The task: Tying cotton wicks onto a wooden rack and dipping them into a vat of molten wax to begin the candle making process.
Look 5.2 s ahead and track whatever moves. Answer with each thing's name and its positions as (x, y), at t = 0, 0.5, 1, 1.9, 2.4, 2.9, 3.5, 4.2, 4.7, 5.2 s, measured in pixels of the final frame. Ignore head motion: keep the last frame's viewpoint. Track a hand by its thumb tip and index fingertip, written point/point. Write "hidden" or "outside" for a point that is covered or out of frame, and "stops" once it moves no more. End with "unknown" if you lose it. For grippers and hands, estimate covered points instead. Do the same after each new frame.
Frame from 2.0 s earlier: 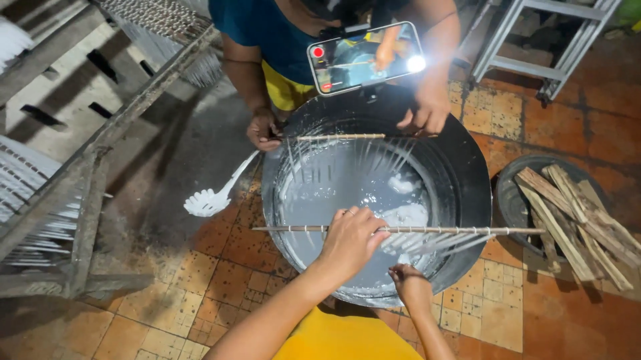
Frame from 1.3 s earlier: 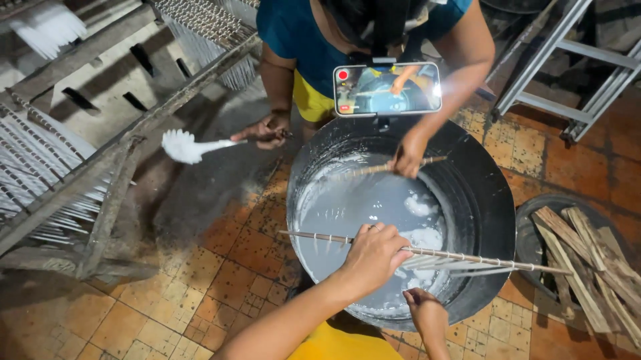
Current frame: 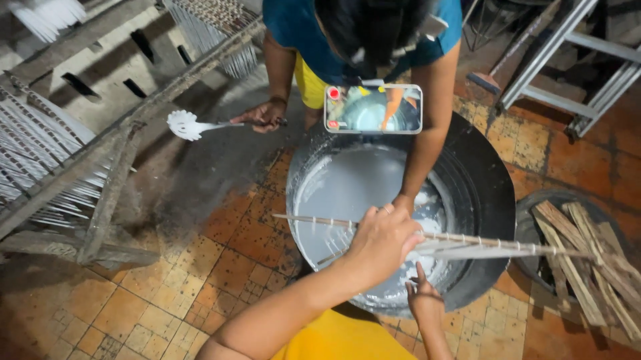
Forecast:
wooden rod with hanging cotton wicks: (433, 238) (446, 232) (450, 237) (447, 238) (426, 232) (422, 229) (416, 230) (409, 232) (406, 228) (401, 217)
left hand: (422, 236)/(415, 232) (442, 237)/(431, 229) (448, 246)/(439, 239) (425, 232)/(427, 209) (415, 234)/(417, 228) (387, 219)/(390, 210) (368, 227)/(374, 207) (392, 231)/(389, 227) (389, 231)/(386, 224) (390, 222)/(386, 216)
right hand: (409, 281)/(412, 274) (461, 297)/(448, 286) (557, 256)/(558, 239) (498, 251)/(500, 242) (479, 250)/(482, 241) (479, 249)/(482, 240) (473, 249)/(475, 239) (463, 251)/(466, 241) (489, 259)/(502, 246) (421, 290)/(431, 297)

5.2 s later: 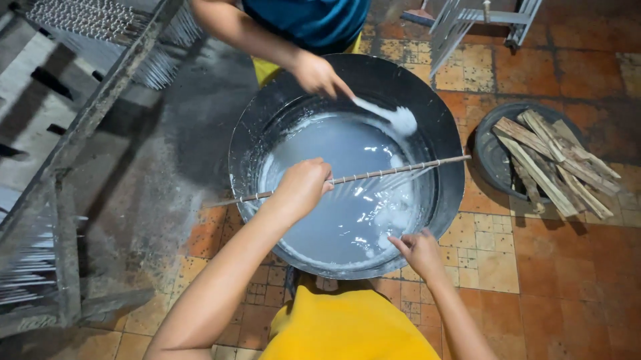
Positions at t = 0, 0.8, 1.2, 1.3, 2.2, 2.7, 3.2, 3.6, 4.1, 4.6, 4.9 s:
wooden rod with hanging cotton wicks: (339, 181) (346, 176) (336, 132) (325, 134) (330, 192) (331, 194) (333, 191) (327, 172) (347, 156) (341, 151) (337, 155)
left hand: (330, 189)/(323, 185) (337, 182)/(333, 180) (321, 142)/(318, 138) (318, 140)/(314, 136) (315, 202)/(323, 195) (317, 204)/(323, 199) (322, 194)/(323, 194) (324, 176)/(321, 173) (334, 164)/(324, 161) (340, 161)/(336, 137) (332, 159)/(330, 150)
right hand: (387, 242)/(400, 245) (462, 167)/(464, 147) (397, 193)/(409, 172) (381, 202)/(393, 182) (351, 220)/(352, 209) (350, 220)/(351, 210) (352, 229)/(353, 219) (360, 242)/(358, 229) (385, 159)/(380, 140) (386, 150)/(380, 140) (379, 154)/(373, 143)

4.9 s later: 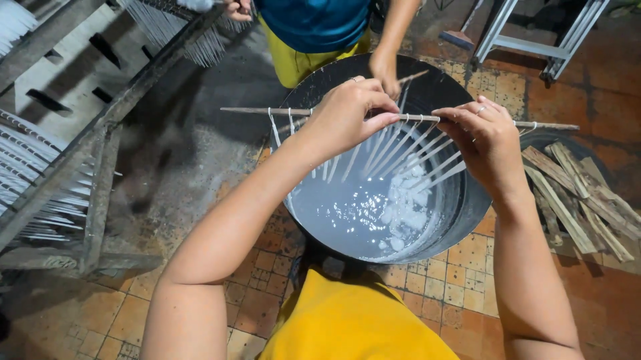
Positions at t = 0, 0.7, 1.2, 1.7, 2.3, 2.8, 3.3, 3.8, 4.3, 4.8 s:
wooden rod with hanging cotton wicks: (401, 119) (400, 119) (412, 124) (419, 136) (413, 154) (370, 140) (354, 153) (354, 181) (356, 183) (349, 153)
left hand: (398, 120)/(396, 112) (378, 97)/(376, 92) (373, 125)/(376, 107) (413, 146)/(401, 143) (405, 162)/(398, 157) (363, 144)/(362, 142) (338, 159)/(342, 159) (339, 190)/(345, 187) (340, 190)/(345, 189) (349, 155)/(347, 155)
right hand: (440, 125)/(436, 113) (443, 125)/(438, 115) (454, 129)/(448, 119) (469, 144)/(466, 117) (442, 219)/(452, 212) (411, 222)/(417, 206) (404, 208)/(406, 197) (402, 205)/(405, 196) (402, 205)/(404, 197) (404, 212)/(405, 205)

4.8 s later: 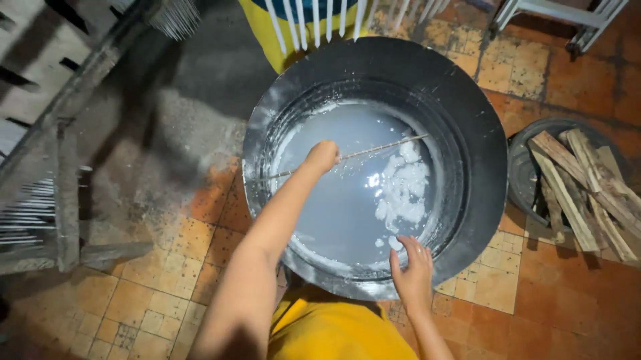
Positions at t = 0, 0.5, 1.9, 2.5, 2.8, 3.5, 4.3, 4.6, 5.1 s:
wooden rod with hanging cotton wicks: (339, 159) (372, 163) (409, 204) (411, 210) (408, 209) (360, 151) (344, 173) (347, 182) (348, 172)
left hand: (338, 161)/(336, 160) (364, 173)/(360, 169) (363, 204)/(363, 190) (370, 216)/(371, 191) (385, 216)/(380, 200) (351, 156)/(347, 150) (331, 181)/(336, 178) (334, 193)/(339, 186) (332, 185)/(342, 177)
right hand: (393, 250)/(396, 239) (474, 184)/(476, 170) (452, 211)/(452, 200) (447, 219)/(445, 207) (444, 220)/(442, 210) (434, 228)/(452, 193) (393, 239)/(399, 224) (392, 240)/(398, 226) (397, 245)/(401, 232)

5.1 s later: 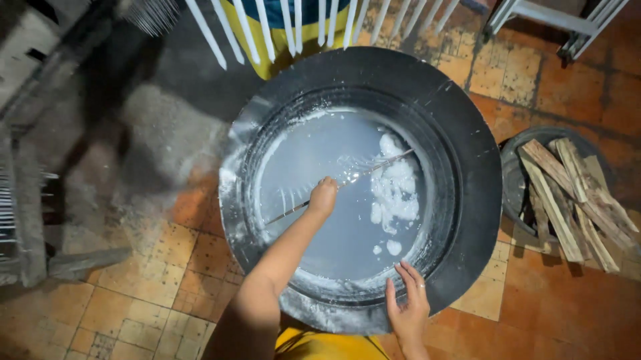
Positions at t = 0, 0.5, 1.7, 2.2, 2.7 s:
wooden rod with hanging cotton wicks: (340, 186) (352, 173) (425, 324) (403, 302) (392, 295)
left hand: (322, 199)/(332, 191) (343, 178)/(338, 174) (406, 333)/(391, 308) (379, 306)/(372, 278) (378, 296)/(366, 278)
right hand: (391, 281)/(395, 266) (384, 297)/(383, 284) (505, 349)/(509, 340) (469, 322)/(469, 315) (443, 325)/(447, 317)

